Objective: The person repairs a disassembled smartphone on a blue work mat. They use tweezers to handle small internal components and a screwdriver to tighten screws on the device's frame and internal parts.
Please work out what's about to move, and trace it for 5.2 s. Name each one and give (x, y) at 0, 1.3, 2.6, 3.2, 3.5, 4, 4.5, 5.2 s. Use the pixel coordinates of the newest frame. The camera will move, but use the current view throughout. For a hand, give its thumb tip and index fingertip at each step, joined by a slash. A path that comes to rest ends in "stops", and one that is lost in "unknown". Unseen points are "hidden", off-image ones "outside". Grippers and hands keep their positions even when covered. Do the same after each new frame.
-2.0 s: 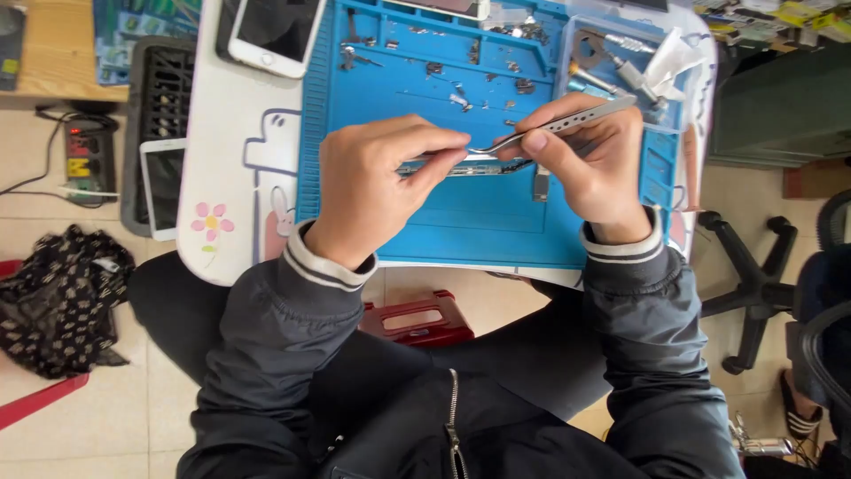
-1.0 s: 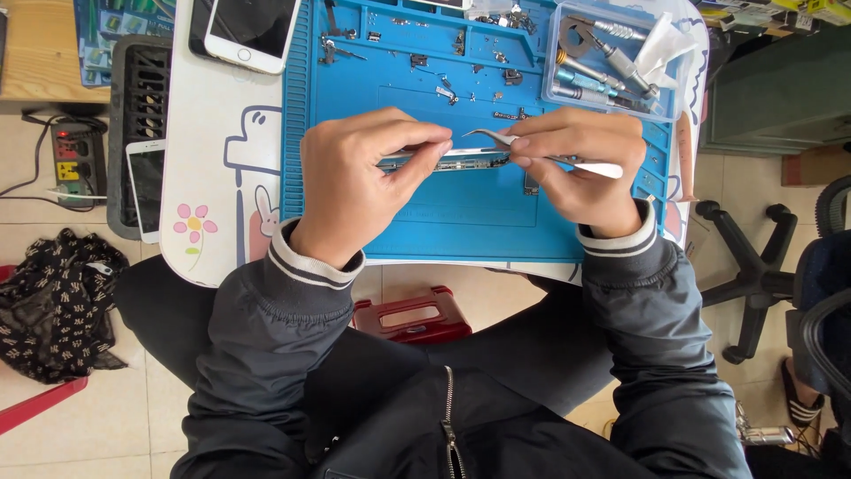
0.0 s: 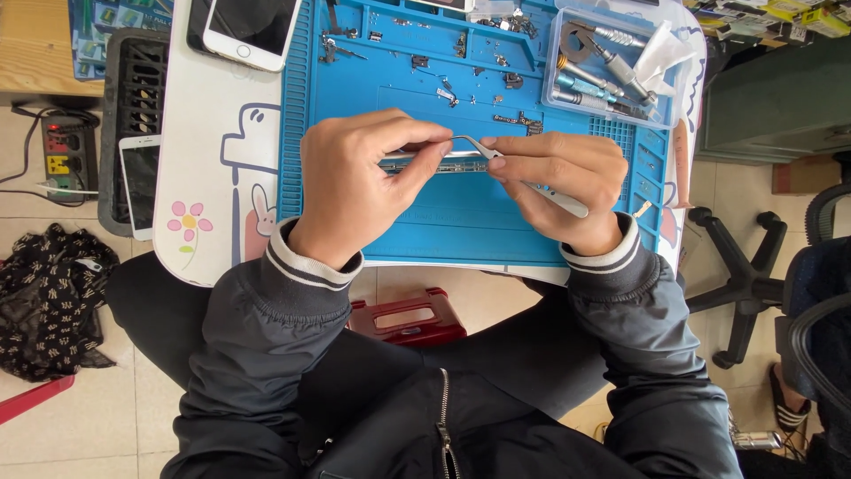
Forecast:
silver phone back housing: (443, 161) (446, 154) (448, 151) (445, 142) (447, 147) (451, 144) (462, 144) (447, 148)
curved metal tweezers: (525, 178) (480, 173) (639, 181) (588, 216) (600, 209) (600, 209) (600, 209) hidden
silver precision screwdriver: (621, 71) (621, 71) (621, 71) (621, 71) (621, 71) (626, 65) (635, 94) (473, 141)
left hand: (452, 137)/(453, 139) (435, 128)/(430, 147) (421, 144)/(431, 137) (393, 139)/(415, 85) (395, 146)/(404, 127) (393, 143)/(395, 122) (401, 162)/(403, 120) (408, 169)/(397, 125)
right hand: (493, 165)/(490, 169) (450, 171)/(443, 170) (625, 165)/(609, 161) (588, 222)/(588, 207) (669, 106)/(662, 101) (625, 70)/(636, 57) (654, 77)/(642, 77) (469, 135)/(472, 135)

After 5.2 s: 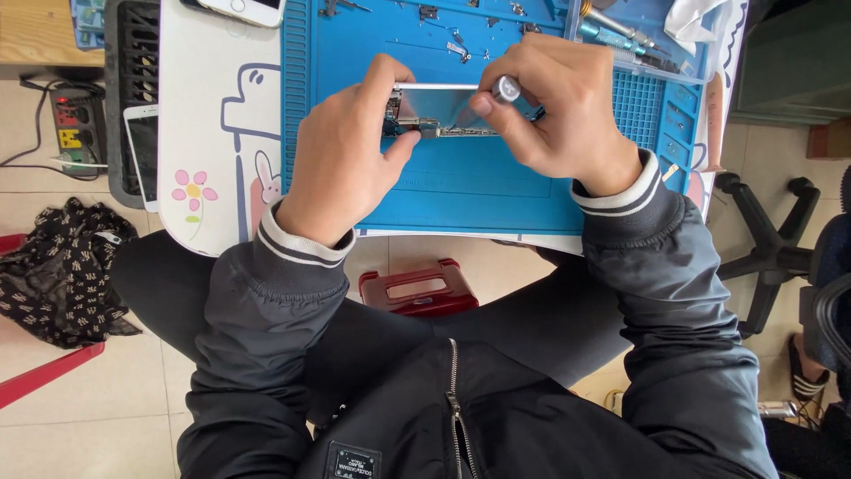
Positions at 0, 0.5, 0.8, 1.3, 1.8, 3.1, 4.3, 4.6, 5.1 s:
silver phone back housing: (459, 110) (457, 109) (456, 108) (458, 108) (456, 107) (441, 107) (443, 109) (471, 108) (483, 110)
silver precision screwdriver: (487, 101) (482, 111) (483, 109) (483, 107) (478, 107) (461, 107) (577, 91) (606, 87) (696, 15)
left hand: (417, 134)/(405, 86) (434, 131)/(398, 89) (434, 130)/(395, 91) (435, 131)/(396, 93) (433, 130)/(397, 96) (430, 131)/(394, 96) (430, 131)/(396, 97) (432, 131)/(398, 85) (429, 112)/(416, 93)
right hand: (482, 94)/(486, 94) (471, 109)/(479, 104) (470, 108)/(479, 104) (473, 102)/(481, 105) (468, 98)/(476, 103) (446, 79)/(428, 44) (444, 86)/(445, 59) (645, 59)/(613, 45) (711, 26)/(716, 6)

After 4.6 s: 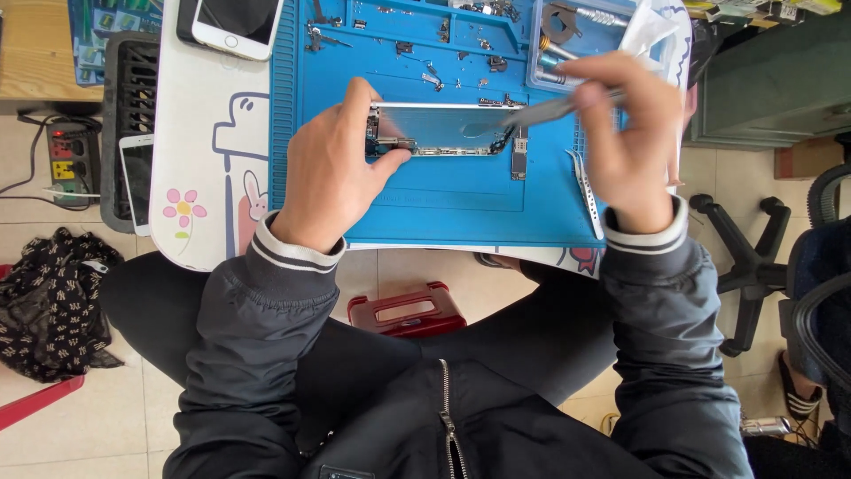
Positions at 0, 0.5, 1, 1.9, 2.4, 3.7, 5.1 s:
silver phone back housing: (443, 130) (459, 135) (471, 116) (545, 102) (562, 71) (530, 88) (433, 165)
silver precision screwdriver: (558, 108) (640, 49) (602, 53) stops
left hand: (409, 153)/(375, 110) (404, 134)/(392, 117) (407, 123)/(404, 87) (444, 126)/(448, 104) (467, 135)/(452, 76) (495, 178)/(493, 162) (382, 135)/(386, 132)
right hand: (587, 82)/(562, 72) (653, 58)/(655, 41) (634, 70)/(624, 50) (495, 165)/(477, 169) (551, 128)/(589, 107) (541, 146)/(522, 156) (593, 179)/(606, 193)

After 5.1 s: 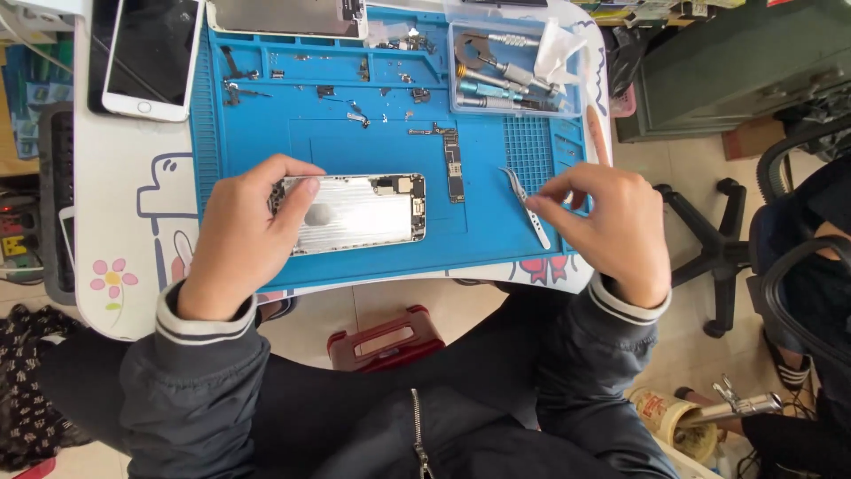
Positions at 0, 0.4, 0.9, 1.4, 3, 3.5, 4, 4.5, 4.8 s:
silver phone back housing: (350, 213) (362, 209) (359, 191) stops
curved metal tweezers: (528, 209) (523, 213) (504, 214) (376, 79) hidden (339, 67) (331, 67) (356, 144) (408, 178)
tiny metal phone component: hidden hidden hidden hidden hidden hidden hidden (345, 124) (377, 170)
left hand: (313, 182)/(321, 177) (328, 168)/(326, 174) (335, 179)/(313, 172) (362, 250)/(349, 179) (333, 216)/(335, 187) (344, 225)/(337, 189) (345, 223)/(337, 191) (341, 171)/(326, 128) (368, 172)/(371, 165)
right hand: (530, 196)/(545, 208) (534, 213)/(542, 213) (523, 195)/(536, 197) (394, 68)/(391, 66) unknown

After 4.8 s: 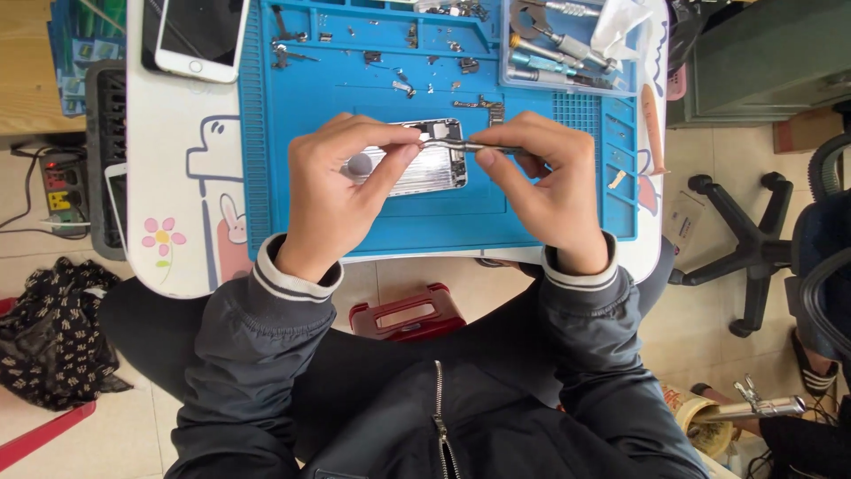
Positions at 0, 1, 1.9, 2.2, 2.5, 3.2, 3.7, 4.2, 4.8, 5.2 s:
silver phone back housing: (402, 160) (402, 160) (402, 160) (402, 160) (402, 160) (404, 160) (407, 158) (397, 128) (395, 140) (398, 137)
curved metal tweezers: (479, 146) (498, 202) (478, 201) (456, 212) (450, 207) (447, 214) (454, 211) (464, 175) (454, 157) (453, 156)
tiny metal phone component: (424, 141) (463, 172) (460, 168) hidden hidden hidden hidden hidden hidden hidden
left hand: (415, 143)/(420, 136) (452, 166)/(463, 162) (435, 186)/(433, 147) (408, 195)/(409, 143) (406, 191)/(407, 147) (403, 186)/(410, 149) (385, 168)/(414, 145) (377, 133)/(400, 98) (378, 112)/(403, 110) (374, 113)/(404, 111)
right hand: (479, 148)/(471, 142) (474, 163)/(468, 167) (470, 164)/(468, 170) (453, 173)/(448, 183) (459, 168)/(447, 187) (449, 191)/(445, 188) (448, 195)/(448, 178) (467, 175)/(471, 171) (458, 153)/(452, 158) (459, 154)/(449, 157)

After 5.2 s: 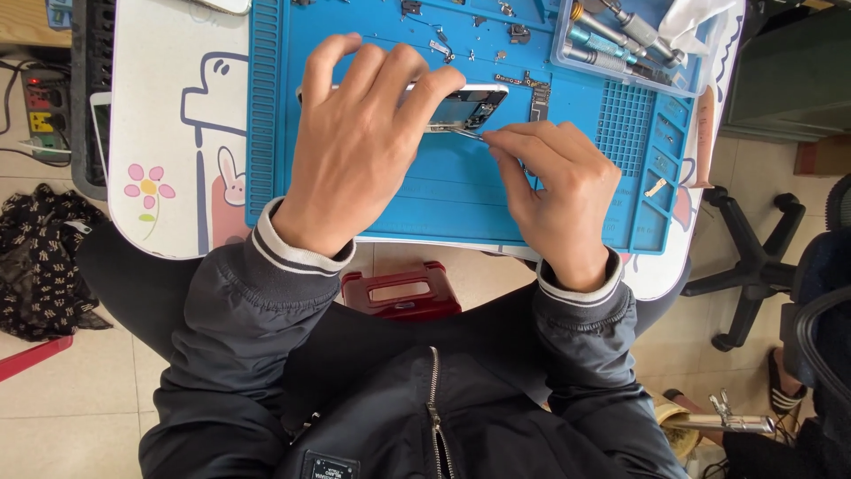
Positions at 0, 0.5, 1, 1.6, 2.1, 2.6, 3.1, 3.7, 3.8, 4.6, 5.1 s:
curved metal tweezers: (489, 140) (488, 144) (496, 140) (518, 181) (477, 146) (469, 146) (472, 147) (477, 148) (485, 154) (650, 41) outside
left hand: (408, 76)/(446, 80) (414, 75)/(447, 77) (408, 75)/(448, 76) (409, 79)/(448, 85) (414, 82)/(449, 85) (413, 82)/(448, 84) (413, 83)/(447, 87) (415, 83)/(447, 86) (417, 82)/(447, 86) (425, 89)/(453, 76) (428, 87)/(453, 74)
right hand: (497, 138)/(485, 140) (499, 139)/(485, 141) (504, 136)/(493, 137) (507, 172)/(504, 165) (487, 153)/(476, 147) (480, 153)/(470, 147) (482, 153)/(473, 147) (489, 152)/(476, 149) (494, 152)/(479, 152) (648, 62)/(627, 40) outside

